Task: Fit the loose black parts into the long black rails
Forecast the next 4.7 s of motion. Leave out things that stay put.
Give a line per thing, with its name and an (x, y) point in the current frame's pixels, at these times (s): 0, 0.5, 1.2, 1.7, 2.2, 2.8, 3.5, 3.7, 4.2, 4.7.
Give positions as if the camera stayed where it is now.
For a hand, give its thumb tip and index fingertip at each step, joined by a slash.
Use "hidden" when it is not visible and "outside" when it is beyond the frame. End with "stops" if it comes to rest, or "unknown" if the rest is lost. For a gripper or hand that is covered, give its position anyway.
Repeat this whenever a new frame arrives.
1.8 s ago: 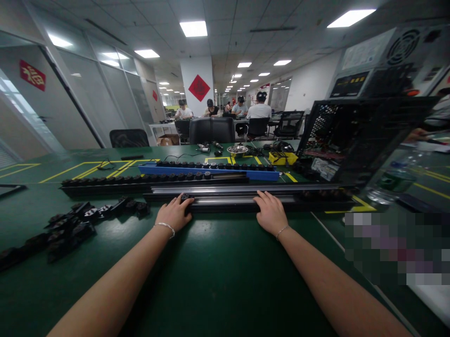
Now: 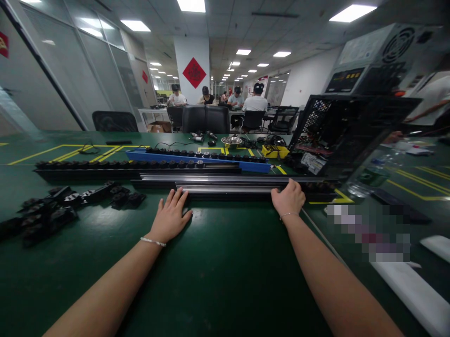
long black rail with silver channel: (250, 193) (253, 193) (250, 196) (249, 196) (245, 201) (229, 222) (236, 225) (241, 222) (236, 216) (235, 215)
small black socket module: (289, 188) (278, 189) (255, 192) (251, 192) (238, 196) (231, 217) (221, 222) (219, 218) (208, 213) (198, 209)
left hand: (190, 210)/(187, 192) (198, 205)/(193, 190) (195, 201)/(192, 198) (189, 204)/(186, 203) (176, 207)/(174, 209) (161, 229)/(159, 232) (160, 233)/(159, 233) (163, 226)/(163, 225) (202, 234)/(206, 220) (210, 228)/(210, 209)
right hand: (277, 189)/(289, 179) (272, 191)/(278, 181) (256, 198)/(255, 184) (252, 199)/(250, 188) (243, 205)/(239, 192) (243, 228)/(237, 210) (229, 232)/(229, 213) (226, 229)/(225, 210) (219, 223)/(214, 205) (223, 226)/(218, 206)

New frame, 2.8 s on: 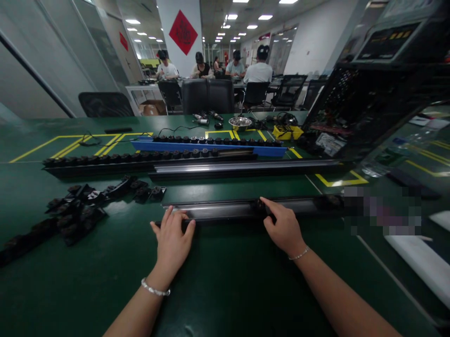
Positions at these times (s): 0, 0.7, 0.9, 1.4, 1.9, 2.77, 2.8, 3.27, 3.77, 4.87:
long black rail with silver channel: (256, 211) (264, 214) (267, 211) (261, 205) (259, 203) (264, 203) (264, 203) (266, 203) (265, 203) (261, 203)
small black socket module: (259, 207) (254, 214) (251, 210) (238, 205) (228, 202) (190, 204) (189, 204) (168, 204) hidden (110, 215)
left hand: (191, 221)/(189, 223) (191, 224)/(189, 224) (192, 218)/(191, 216) (231, 223)/(232, 210) (236, 217)/(234, 199) (199, 215)/(197, 200) (198, 215)/(195, 200) (180, 214)/(176, 200) unknown
right hand: (269, 215)/(261, 199) (257, 220)/(254, 202) (253, 217)/(250, 200) (244, 212)/(237, 194) (248, 214)/(241, 195) (248, 214)/(243, 208) (248, 214)/(243, 208) (242, 211)/(243, 209) (242, 210)/(243, 209) (302, 191)/(310, 178)

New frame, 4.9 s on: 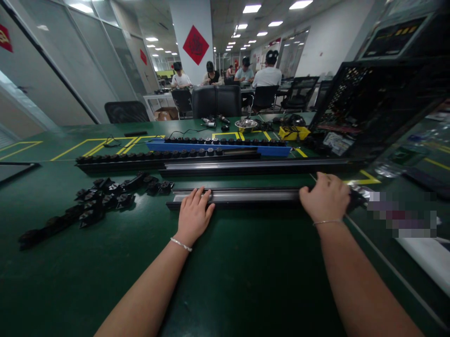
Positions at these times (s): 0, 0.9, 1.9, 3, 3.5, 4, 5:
small black socket module: (318, 193) (301, 192) (252, 195) (238, 193) (223, 192) (206, 193) (170, 193)
left hand: (213, 204)/(211, 191) (213, 205)/(211, 193) (215, 205)/(212, 193) (251, 210)/(245, 193) (235, 207)/(231, 193) (218, 205)/(214, 192) (182, 196)/(180, 190)
right hand: (304, 187)/(312, 175) (297, 188)/(298, 184) (261, 199)/(252, 187) (258, 206)/(252, 186) (259, 206)/(252, 188) (258, 207)/(252, 202) (250, 205)/(252, 202)

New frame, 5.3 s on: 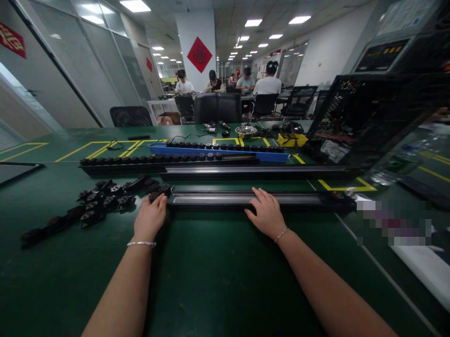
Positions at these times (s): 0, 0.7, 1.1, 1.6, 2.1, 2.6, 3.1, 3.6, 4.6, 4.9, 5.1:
small black socket module: (155, 197) (141, 205) stops
small black socket module: (330, 198) (330, 198) (334, 196) (319, 196) (289, 195) (268, 197) (252, 197) (240, 196) (226, 196) (214, 196) (206, 196)
left hand: (165, 198)/(164, 195) (189, 203)/(194, 193) (214, 221)/(221, 204) (213, 221)/(222, 204) (214, 220)/(222, 204) (221, 222)/(226, 202) (229, 223)/(239, 205) (250, 224)/(251, 199) (233, 217)/(233, 198) (223, 215)/(222, 198) (215, 214)/(214, 198)
right hand: (247, 209)/(250, 206) (265, 197)/(265, 194) (332, 196)/(340, 193) (312, 195)/(320, 193) (284, 194)/(291, 190) (264, 197)/(268, 190) (261, 203)/(255, 191) (256, 206)/(244, 194) (256, 207)/(248, 193) stops

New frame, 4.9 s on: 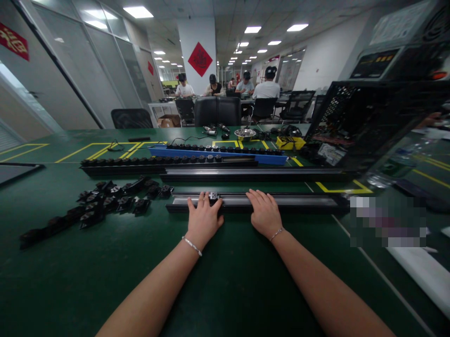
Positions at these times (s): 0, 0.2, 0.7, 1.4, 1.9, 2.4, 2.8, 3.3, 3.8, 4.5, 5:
long black rail with silver channel: (259, 203) (259, 203) (259, 202) (259, 202) (260, 202) (260, 203) (258, 202) (255, 202) (255, 203) (254, 200) (251, 198)
small black socket module: (213, 198) (205, 197) (195, 197) (177, 198) (171, 195) (159, 193) (156, 191) (146, 185) hidden hidden hidden
small black socket module: (342, 201) (342, 201) (342, 201) (342, 201) (342, 201) (342, 201) (342, 201) (342, 201) (342, 201) (325, 195) (306, 191)
left hand: (222, 216)/(221, 200) (214, 215)/(213, 199) (203, 214)/(203, 199) (186, 212)/(184, 199) (180, 203)/(179, 194) (161, 195)/(165, 190) (163, 188)/(171, 185) (153, 188)/(149, 183) (161, 191)/(159, 183) (197, 207)/(195, 197) (196, 206)/(194, 196)
right hand: (255, 209)/(246, 194) (255, 209)/(246, 194) (255, 209)/(246, 194) (255, 209)/(246, 194) (255, 209)/(247, 194) (254, 209)/(247, 193) (255, 210)/(247, 193) (255, 210)/(247, 193) (283, 196)/(280, 182) (318, 196)/(330, 187) (302, 194)/(308, 184)

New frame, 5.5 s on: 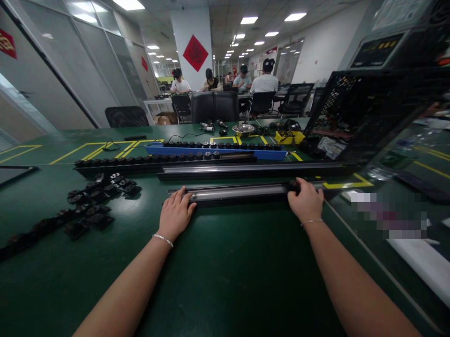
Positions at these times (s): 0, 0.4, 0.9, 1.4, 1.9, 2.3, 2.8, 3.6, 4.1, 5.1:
small black socket module: (293, 186) (281, 187) (267, 187) (252, 187) (238, 187) (232, 188) (230, 189) (221, 189) (204, 189) (165, 194)
left hand: (194, 205)/(192, 194) (195, 204)/(192, 194) (194, 203)/(191, 193) (193, 201)/(190, 192) (200, 205)/(199, 192) (213, 210)/(221, 198) (240, 210)/(241, 193) (231, 204)/(229, 190) (212, 205)/(211, 190) (174, 205)/(171, 194)
right hand: (293, 191)/(295, 179) (283, 193)/(283, 180) (270, 196)/(267, 181) (258, 198)/(255, 182) (244, 200)/(240, 182) (240, 203)/(234, 183) (244, 204)/(232, 182) (242, 204)/(235, 188) (242, 204)/(235, 189) (236, 199)/(234, 190)

